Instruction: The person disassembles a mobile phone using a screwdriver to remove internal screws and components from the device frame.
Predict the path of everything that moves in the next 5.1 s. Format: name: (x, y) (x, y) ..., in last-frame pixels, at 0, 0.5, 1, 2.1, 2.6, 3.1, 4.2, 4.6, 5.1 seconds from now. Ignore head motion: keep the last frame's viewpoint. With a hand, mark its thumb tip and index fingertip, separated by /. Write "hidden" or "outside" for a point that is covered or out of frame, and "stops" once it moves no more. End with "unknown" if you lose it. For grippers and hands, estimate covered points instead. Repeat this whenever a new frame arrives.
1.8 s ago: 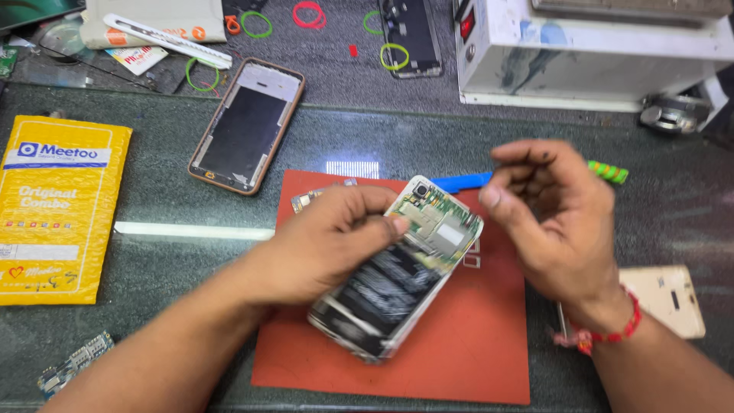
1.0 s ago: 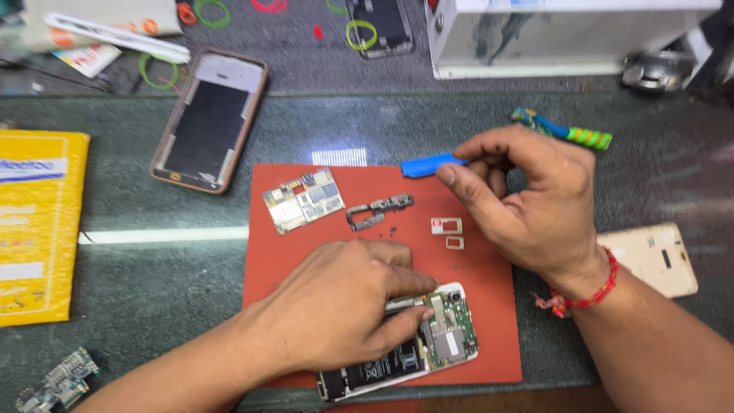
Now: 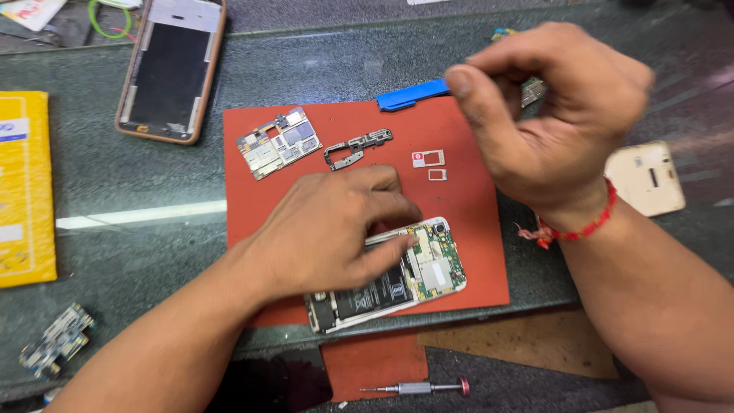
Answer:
opened white phone with exposed battery and circuit board: (384, 276) (375, 291) (364, 287) (334, 289) (334, 289) (366, 282) (370, 279) (370, 281) (366, 274)
silver precision screwdriver with red cap: (416, 388) (418, 394) (579, 367) (354, 169) (382, 161) (479, 279) (447, 258) (424, 259) (416, 266)
left hand: (402, 245)/(409, 224) (367, 340)/(362, 310) (332, 310)/(306, 276) (304, 310)/(282, 285) (304, 310)/(279, 277) (362, 332)/(353, 292) (413, 337)/(394, 269) (403, 333)/(388, 274) (390, 325)/(382, 270)
right hand: (468, 64)/(489, 81) (447, 411)/(449, 385) (633, 374)/(646, 363) (360, 181)/(365, 170) (391, 173)/(393, 171) (476, 256)/(479, 253) (448, 251)/(446, 241) (434, 251)/(429, 244) (431, 260)/(412, 240)

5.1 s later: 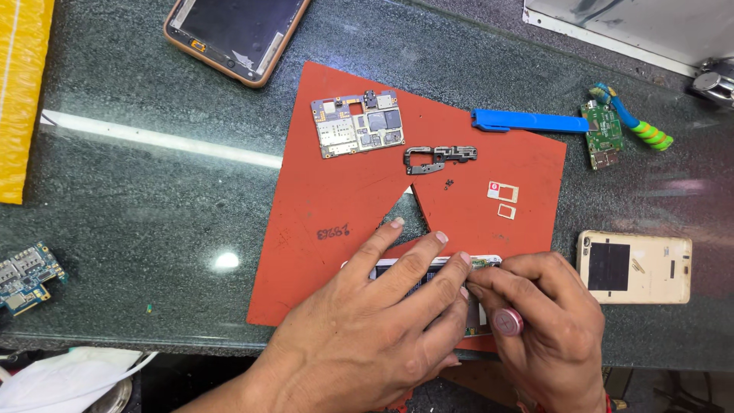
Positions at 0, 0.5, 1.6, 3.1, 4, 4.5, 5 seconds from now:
opened white phone with exposed battery and circuit board: (420, 294) (426, 298) (439, 297) stops
silver precision screwdriver with red cap: (495, 306) (577, 353) (580, 296) (539, 300) (553, 330) (550, 303) (527, 292)
left hand: (450, 361)/(451, 300) (455, 370)/(454, 300) (463, 370)/(463, 302) (453, 340)/(451, 327) (450, 341)/(441, 321) (458, 377)/(469, 314) (467, 381)/(468, 311)
right hand: (487, 293)/(477, 269) (527, 281)/(538, 273) (564, 293)/(662, 293) (544, 303)/(615, 285) (536, 327)/(632, 331) (562, 292)/(629, 297) (588, 310)/(533, 321)

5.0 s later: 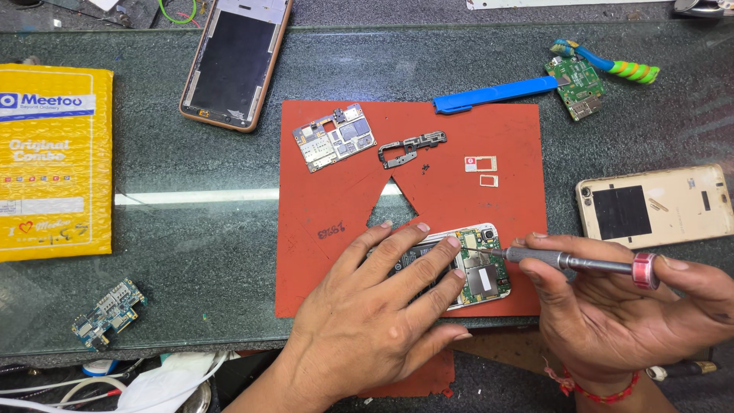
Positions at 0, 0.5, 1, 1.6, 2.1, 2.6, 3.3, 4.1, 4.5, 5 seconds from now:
opened white phone with exposed battery and circuit board: (435, 271) (435, 270) (418, 273) (418, 275) (423, 268) (429, 266) (431, 266) (432, 271) stops
silver precision screwdriver with red cap: (554, 259) (527, 249) (513, 233) (502, 245) (515, 239) (527, 229) (521, 229) (630, 187) (519, 165) (495, 159)
left hand: (463, 338)/(456, 275) (460, 335)/(453, 274) (448, 331)/(445, 275) (447, 337)/(445, 279) (450, 332)/(449, 275) (450, 321)/(454, 270) (454, 322)/(454, 272) (450, 320)/(434, 259) (449, 323)/(435, 265) (448, 324)/(434, 267)
right hand: (624, 266)/(566, 287) (531, 288)/(525, 249) (487, 254)/(505, 227) (484, 257)/(485, 215) (504, 257)/(496, 220) (514, 256)/(514, 218) (506, 252)/(509, 219) (667, 179)/outside (537, 155)/(592, 133) (509, 158)/(558, 141)

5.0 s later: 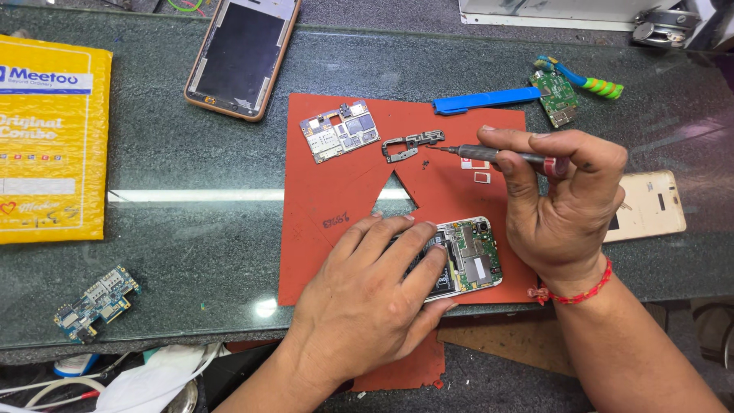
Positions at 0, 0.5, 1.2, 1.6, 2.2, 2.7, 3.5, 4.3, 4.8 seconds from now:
silver precision screwdriver with red cap: (495, 155) (492, 156) (509, 206) (501, 214) (502, 232) (497, 244) (555, 276) (546, 279) (535, 282)
left hand: (449, 308)/(435, 255) (450, 310)/(435, 258) (407, 245)/(392, 215) (413, 248)/(404, 234) (409, 250)/(403, 246) (412, 253)/(405, 244) stops
right hand: (507, 154)/(551, 139) (498, 154)/(540, 140) (539, 196)/(575, 185) (538, 199)/(559, 188) (530, 222)/(568, 209) (521, 244)/(572, 225) (580, 271)/(628, 255) (573, 275)/(617, 259) (563, 283)/(603, 255)

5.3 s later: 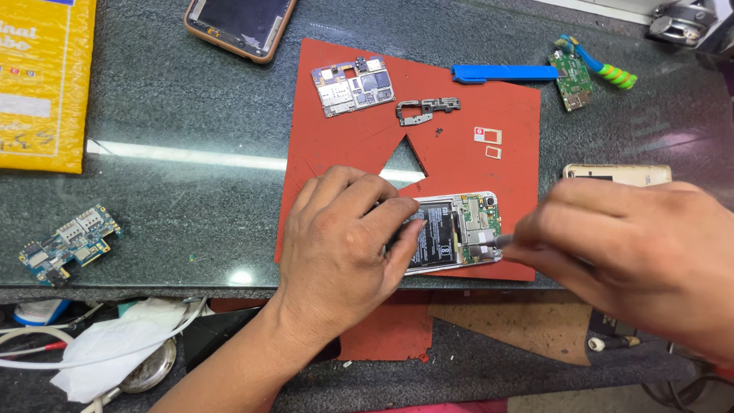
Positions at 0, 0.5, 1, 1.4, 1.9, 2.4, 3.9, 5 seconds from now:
silver precision screwdriver with red cap: (530, 239) (530, 238) (535, 237) (530, 246) (537, 250) (608, 153) (513, 89) (451, 136)
left hand: (418, 226)/(409, 214) (414, 229)/(408, 213) (413, 228)/(405, 213) (418, 228)/(410, 212) (424, 230)/(411, 212) (443, 288)/(425, 191) (441, 276)/(417, 205) (394, 215)/(385, 202)
right hand: (520, 263)/(509, 244) (526, 261)/(527, 221) (530, 261)/(529, 226) (523, 276)/(517, 246) (529, 279)/(512, 246) (660, 118)/(714, 80) (491, 100)/(584, 37) (450, 146)/(490, 77)

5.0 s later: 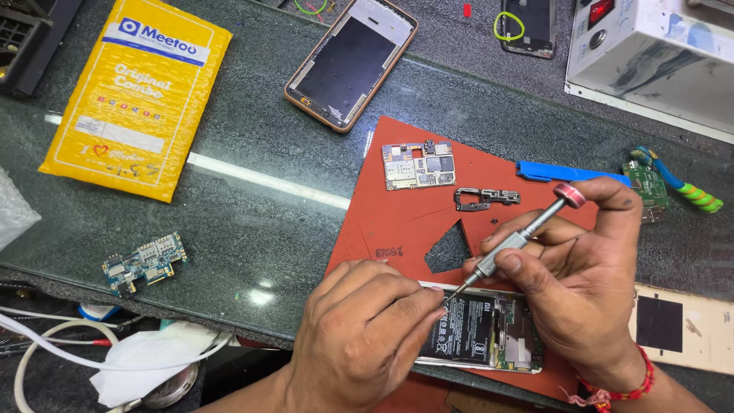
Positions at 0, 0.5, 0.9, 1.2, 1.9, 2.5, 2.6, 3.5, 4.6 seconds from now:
silver precision screwdriver with red cap: (513, 243) (532, 253) (527, 271) (528, 272) (583, 295) (590, 284) (587, 285) (596, 304) (590, 313)
left hand: (441, 312)/(435, 298) (453, 326)/(433, 319) (457, 328)/(433, 327) (457, 330)/(433, 327) (461, 363)/(435, 303) stops
right hand: (510, 253)/(564, 196) (532, 260)/(594, 204) (521, 281)/(603, 226) (519, 282)/(603, 226) (541, 306)/(573, 270) (553, 295)/(678, 258) (551, 295)/(669, 255) (557, 317)/(687, 291) (551, 318)/(557, 265)

